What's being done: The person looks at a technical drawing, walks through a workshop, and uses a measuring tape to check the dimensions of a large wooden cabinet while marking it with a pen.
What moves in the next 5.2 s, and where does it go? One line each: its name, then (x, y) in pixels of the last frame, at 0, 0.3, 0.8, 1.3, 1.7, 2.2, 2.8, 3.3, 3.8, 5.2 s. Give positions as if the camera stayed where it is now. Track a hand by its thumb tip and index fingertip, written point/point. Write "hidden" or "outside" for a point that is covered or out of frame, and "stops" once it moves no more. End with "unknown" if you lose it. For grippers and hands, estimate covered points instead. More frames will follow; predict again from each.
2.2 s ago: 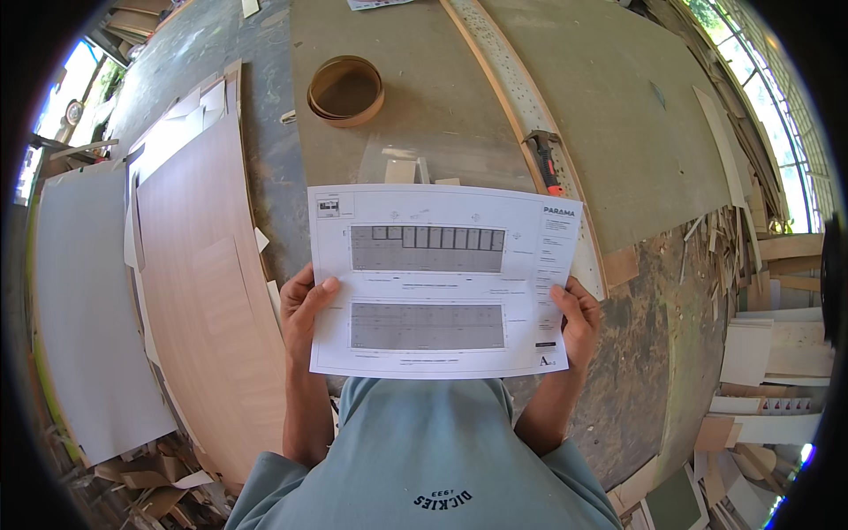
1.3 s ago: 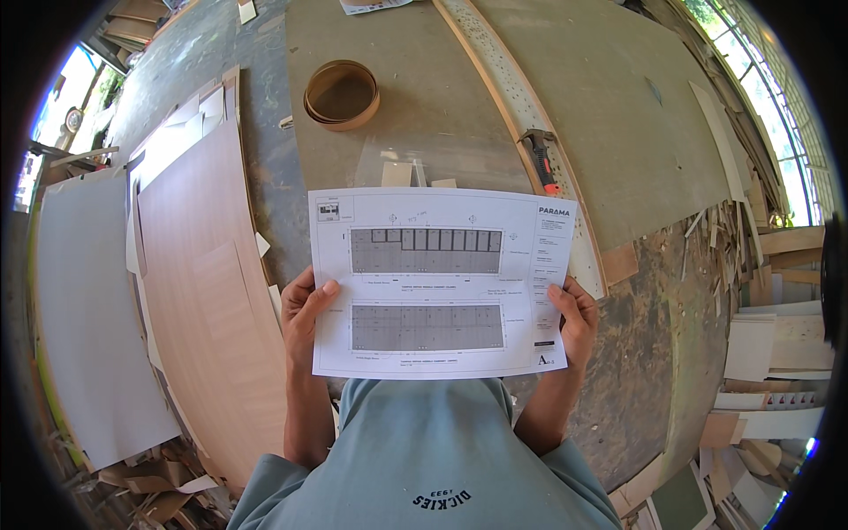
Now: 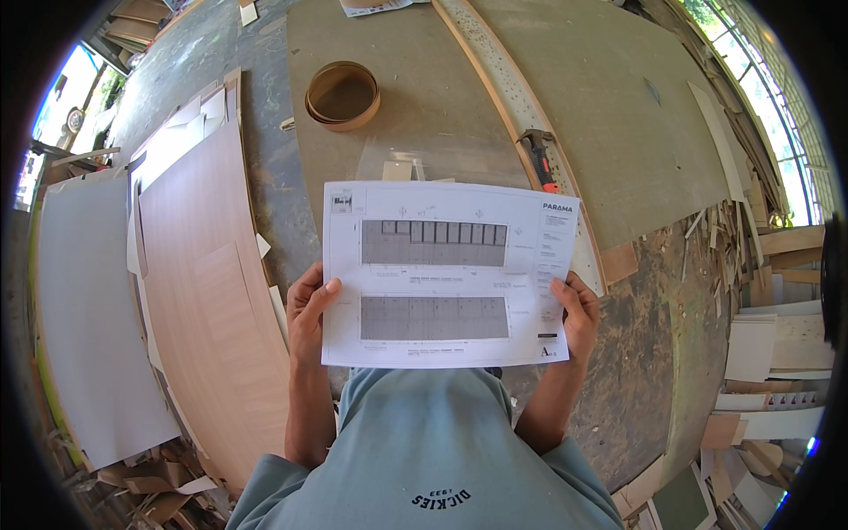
right hand: (560, 281)/(546, 275) (557, 275)/(545, 269) (551, 277)/(540, 273) (547, 276)/(537, 269) (547, 277)/(536, 269) (546, 276)/(534, 269) (547, 278)/(535, 267) (547, 279)/(534, 270) (548, 280)/(536, 271) (538, 282)/(527, 272)

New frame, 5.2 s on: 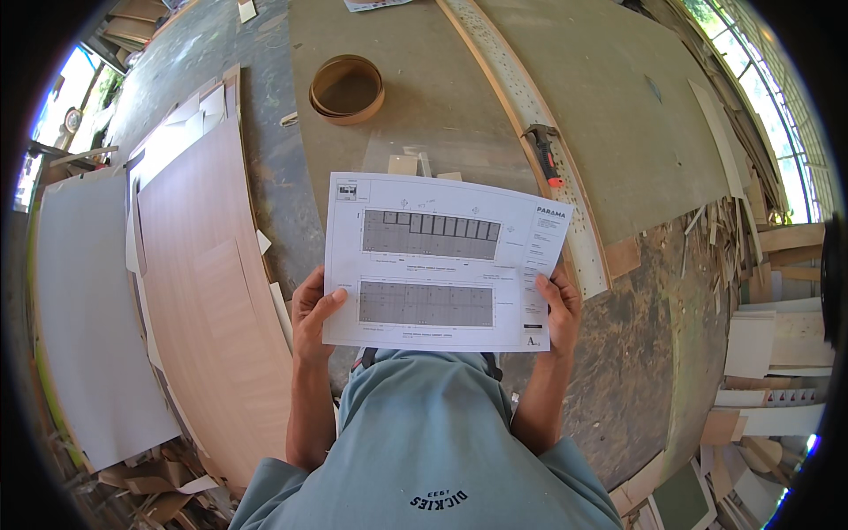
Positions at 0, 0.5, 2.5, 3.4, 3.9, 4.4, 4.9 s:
technical drawing sheet: (443, 264) (444, 263) (439, 244) (436, 248) (430, 251) (505, 257) (571, 243)
left hand: (339, 290)/(347, 266) (341, 289)/(349, 265) (372, 276)/(360, 251) (368, 278)/(358, 258) (363, 283)/(355, 272) (424, 310)/(417, 298) (505, 307)/(493, 289)
right hand: (543, 276)/(533, 266) (541, 275)/(531, 266) outside outside (635, 473)/(635, 462) (606, 268)/(577, 268) (630, 264)/(620, 256)

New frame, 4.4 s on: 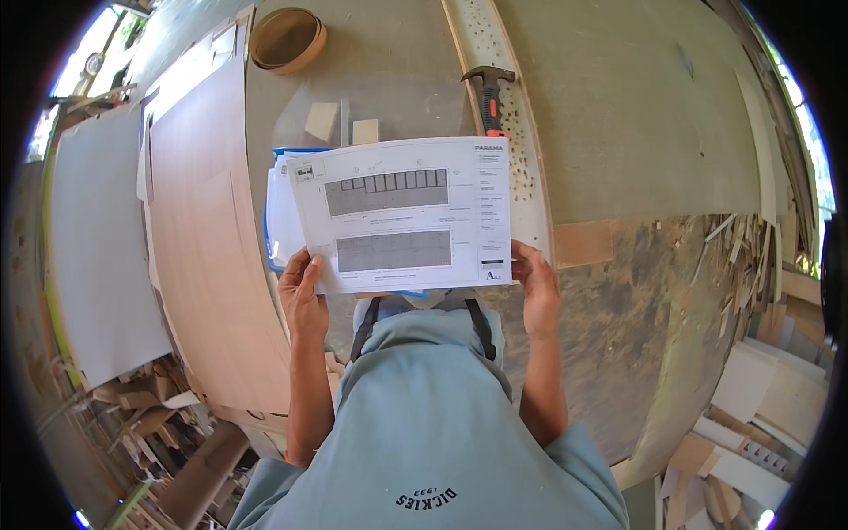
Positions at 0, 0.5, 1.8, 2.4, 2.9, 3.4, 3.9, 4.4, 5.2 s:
technical drawing sheet: (405, 216) (479, 212) (511, 204) stops
left hand: (315, 260)/(315, 247) (367, 274)/(366, 251) (427, 272)/(428, 261) stops
right hand: (538, 253)/(506, 244) (573, 256)/(563, 243) (605, 260)/(598, 250) (605, 262)/(598, 256) (607, 257)/(600, 250) stops

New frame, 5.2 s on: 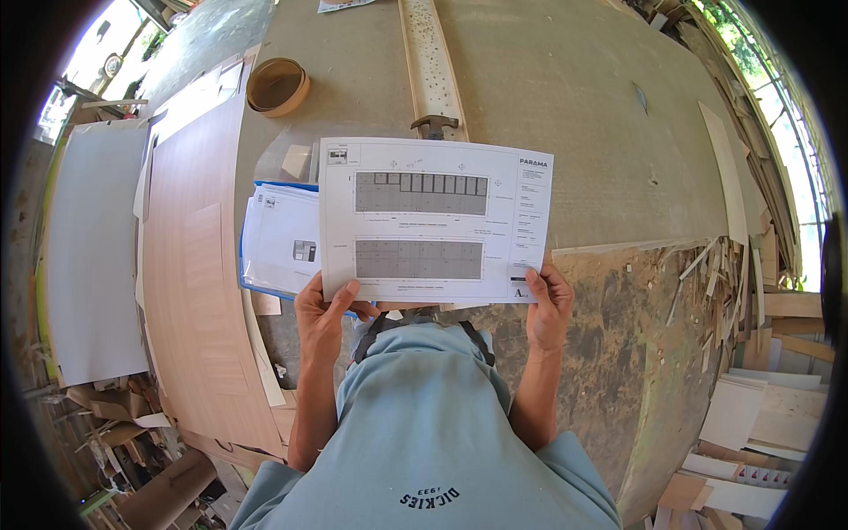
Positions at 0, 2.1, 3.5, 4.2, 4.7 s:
technical drawing sheet: (433, 221) (439, 219) (412, 219) (398, 222) (346, 210)
right hand: (532, 271)/(525, 263) (535, 271)/(529, 263) (517, 262)/(510, 256) (480, 253)/(474, 251) (401, 241)/(398, 244)

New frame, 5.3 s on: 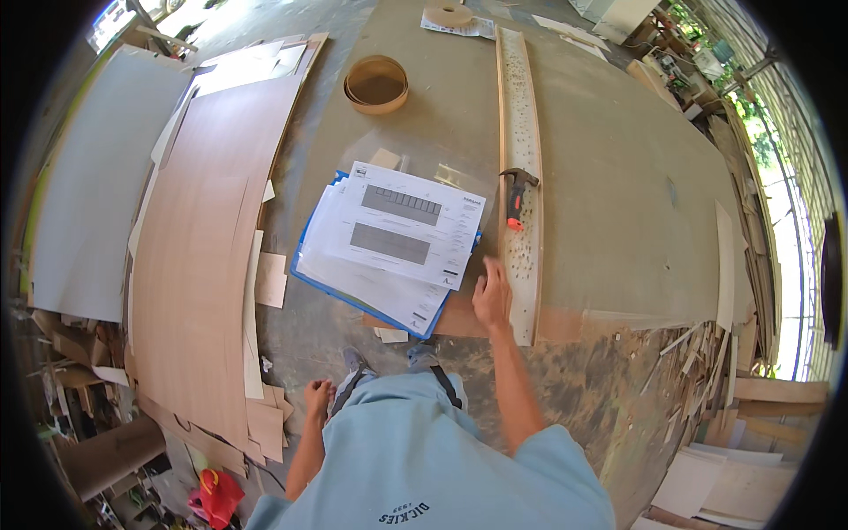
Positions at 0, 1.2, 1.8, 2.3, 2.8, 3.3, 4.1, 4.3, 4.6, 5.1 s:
technical drawing sheet: (407, 224) (407, 224) (434, 227) (453, 244) (285, 177) (200, 305) (242, 510) (248, 526) (225, 520) outside
black and yellow tape measure: hidden (425, 350) (269, 353) (196, 317) (227, 319) (213, 341) (257, 512) (258, 527) (228, 524) outside
left hand: (329, 381)/(328, 381) (348, 346)/(353, 338) (272, 333)/(279, 331) (196, 293)/(204, 299) (221, 291)/(231, 293) (192, 333)/(204, 323) (249, 518)/(250, 512) outside/(255, 528) outside/(227, 527) outside
right hand: (480, 278)/(485, 258) (404, 365)/(429, 335) (473, 256)/(501, 257) (497, 267)/(511, 269) (292, 190)/(300, 191) (186, 275)/(189, 272) (237, 382)/(245, 380) (245, 371)/(249, 368) (214, 432)/(216, 428) (141, 464)/(144, 465)

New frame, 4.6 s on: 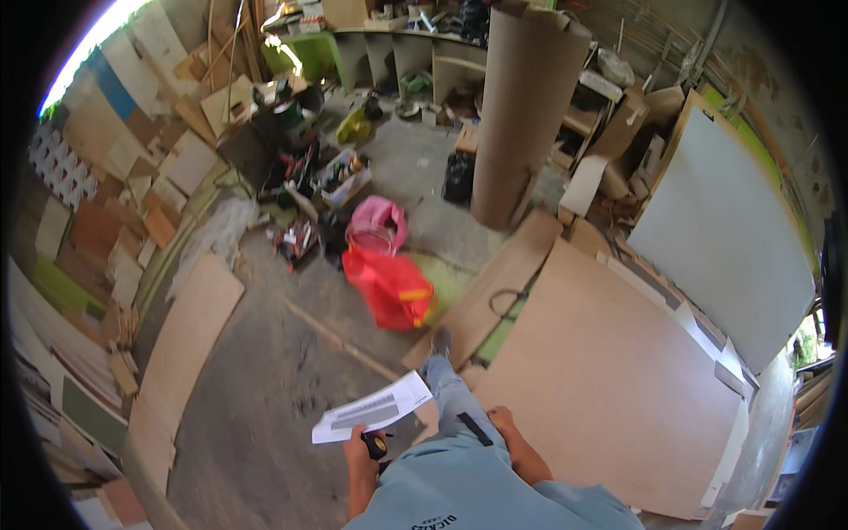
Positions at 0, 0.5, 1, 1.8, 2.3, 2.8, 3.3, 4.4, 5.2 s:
technical drawing sheet: (372, 411) (349, 207) (378, 82) (431, 31) (453, 60) (443, 58) (475, 51) (455, 37) (481, 53)
black and yellow tape measure: (375, 445) (344, 257) (368, 104) (413, 40) hidden hidden hidden hidden hidden
left hand: (360, 420)/(364, 417) (335, 237)/(338, 239) (367, 93)/(370, 97) (414, 41)/(413, 41) (460, 55)/(463, 58) (464, 62)/(465, 66) (474, 50)/(474, 52) (470, 49)/(471, 49) (472, 56)/(473, 59)
right hand: (488, 415)/(489, 416) (482, 217)/(480, 223) (465, 220)/(467, 227) (480, 48)/(484, 48) (484, 51)/(485, 50) (496, 49)/(497, 49) (496, 52)/(494, 47) (495, 57)/(496, 54) (489, 59)/(490, 58)

